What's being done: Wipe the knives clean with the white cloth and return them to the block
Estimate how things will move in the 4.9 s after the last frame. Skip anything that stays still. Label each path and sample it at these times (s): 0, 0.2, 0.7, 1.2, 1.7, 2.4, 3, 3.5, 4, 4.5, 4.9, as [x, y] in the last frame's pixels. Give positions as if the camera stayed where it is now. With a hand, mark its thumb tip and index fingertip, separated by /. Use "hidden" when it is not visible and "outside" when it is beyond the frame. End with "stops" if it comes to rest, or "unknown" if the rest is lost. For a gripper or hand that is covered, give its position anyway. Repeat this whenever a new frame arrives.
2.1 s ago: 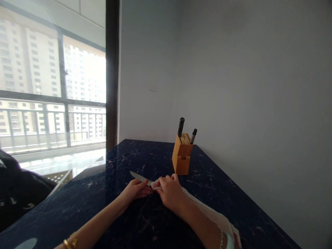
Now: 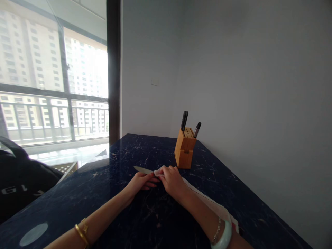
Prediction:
white cloth with red lettering: [206, 201] [210, 201] [212, 202] [213, 203] [209, 202] [209, 202] [219, 202] [210, 200] [219, 202] [211, 200] [210, 202]
left hand: [156, 173]/[158, 177] [156, 173]/[157, 178] [155, 173]/[157, 178] [155, 173]/[156, 180] [155, 173]/[156, 179] [155, 172]/[155, 182] [148, 167]/[148, 173] [150, 167]/[155, 164] [146, 167]/[152, 167] [153, 172]/[156, 176] [154, 171]/[155, 178]
right hand: [162, 176]/[160, 175] [166, 173]/[165, 174] [165, 176]/[165, 177] [166, 178]/[166, 178] [164, 175]/[163, 175] [164, 176]/[162, 176] [175, 174]/[175, 176] [160, 175]/[158, 176] [175, 171]/[176, 170] [169, 170]/[168, 172] [166, 173]/[165, 176]

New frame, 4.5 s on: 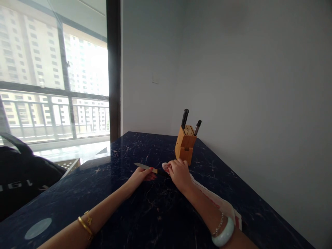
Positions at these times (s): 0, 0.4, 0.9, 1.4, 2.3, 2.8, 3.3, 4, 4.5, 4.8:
small black-handled knife: [157, 172] [157, 171] [153, 168] [148, 158] [203, 121] [195, 125] [189, 128] stops
large knife with black and steel handle: [197, 130] [197, 130] [197, 130] [197, 130] [197, 130] [197, 130] [197, 130] [196, 128] [201, 106] [155, 153]
white cloth with red lettering: [210, 194] [208, 197] [208, 196] [200, 195] [190, 193] stops
left hand: [154, 168]/[156, 172] [155, 167]/[156, 174] [150, 163]/[151, 170] [141, 157]/[142, 158] [149, 161]/[156, 163] [151, 162]/[157, 164] unknown
right hand: [169, 166]/[168, 168] [166, 169]/[166, 172] [166, 170]/[165, 172] [159, 180]/[158, 175] [214, 112]/[213, 114] [199, 112]/[199, 114] [194, 113]/[197, 114] [196, 122]/[196, 127] [218, 91]/[216, 93] [162, 160]/[161, 157]

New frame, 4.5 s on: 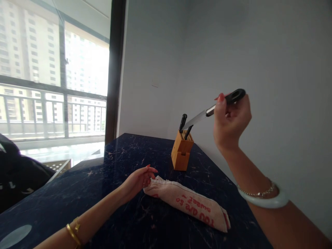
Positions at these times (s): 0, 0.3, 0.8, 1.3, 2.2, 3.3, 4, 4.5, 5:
large knife with black and steel handle: [202, 115] [153, 158] [141, 169] [149, 166] [152, 171] [152, 172] [152, 173] [156, 177] [157, 179]
white cloth with red lettering: [186, 200] [186, 200] [186, 200] [198, 200] [196, 201] [197, 201] [197, 201] [200, 202] [195, 202]
left hand: [150, 168]/[156, 171] [152, 168]/[161, 174] [145, 165]/[147, 169] [144, 174]/[140, 177] [148, 176]/[144, 184] [149, 177]/[144, 185] [149, 178]/[144, 185] [152, 184]/[147, 188] [153, 186]/[148, 190]
right hand: [218, 101]/[215, 103] [160, 165]/[159, 162] [151, 187]/[152, 173] [162, 186]/[161, 182] [158, 184]/[158, 187] [158, 184]/[158, 187] [159, 184]/[158, 186] [161, 175]/[161, 177] [157, 178]/[157, 182]

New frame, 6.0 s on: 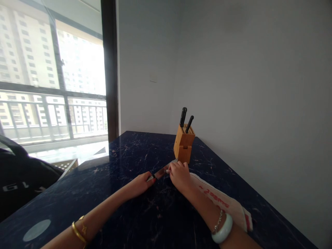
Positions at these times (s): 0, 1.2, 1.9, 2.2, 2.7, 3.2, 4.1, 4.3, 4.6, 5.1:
white cloth with red lettering: [213, 196] [215, 197] [220, 197] [202, 196] [202, 195] [222, 199] [201, 197] [203, 198] [202, 198] [207, 198]
right hand: [170, 169]/[170, 171] [174, 165]/[173, 166] [176, 166]/[176, 166] [162, 174]/[161, 176] [160, 173]/[160, 174] [180, 161]/[179, 162] [159, 175]/[158, 176] [159, 175]/[159, 177] [159, 177]/[159, 178] [163, 175]/[163, 176]

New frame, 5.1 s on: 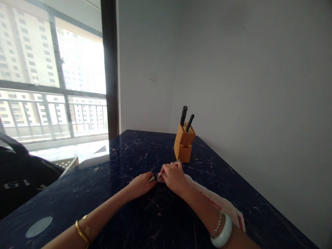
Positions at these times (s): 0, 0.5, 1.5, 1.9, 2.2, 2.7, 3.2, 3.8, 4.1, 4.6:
large knife with black and steel handle: [160, 174] [160, 173] [161, 171] [159, 170] [160, 172] [160, 170] [162, 172] [155, 161] [162, 172] [160, 174]
white cloth with red lettering: [207, 196] [207, 197] [204, 196] [205, 196] [216, 198] [221, 198] [203, 196] [212, 196] [210, 196] [205, 195]
left hand: [155, 181]/[152, 183] [157, 179]/[152, 182] [156, 178]/[152, 180] [153, 176]/[149, 179] [155, 179]/[151, 181] [155, 178]/[151, 179] [157, 180]/[154, 180] [150, 168]/[146, 170] [157, 180]/[153, 178] [158, 182]/[156, 180]
right hand: [163, 174]/[163, 174] [166, 171]/[164, 171] [162, 174]/[161, 175] [164, 172]/[162, 173] [175, 164]/[174, 165] [179, 161]/[179, 161] [160, 174]/[160, 176] [170, 167]/[171, 167] [168, 167]/[168, 169] [164, 168]/[165, 170]

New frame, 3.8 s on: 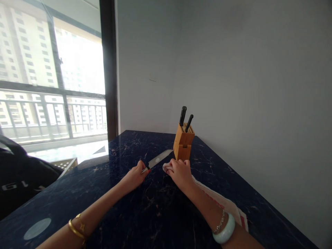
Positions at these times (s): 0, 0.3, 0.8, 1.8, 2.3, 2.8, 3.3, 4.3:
large knife with black and steel handle: [155, 161] [162, 172] [159, 175] [162, 174] [160, 176] [164, 172] [165, 172] [161, 174]
white cloth with red lettering: [211, 196] [210, 195] [205, 195] [204, 195] [207, 195] [222, 198] [216, 197] [203, 195]
left hand: [150, 168]/[146, 171] [157, 180]/[153, 179] [158, 182]/[155, 180] stops
right hand: [170, 167]/[170, 167] [168, 167]/[168, 169] [164, 168]/[165, 170] [161, 175]/[161, 176] [166, 169]/[166, 170] [181, 162]/[182, 163] unknown

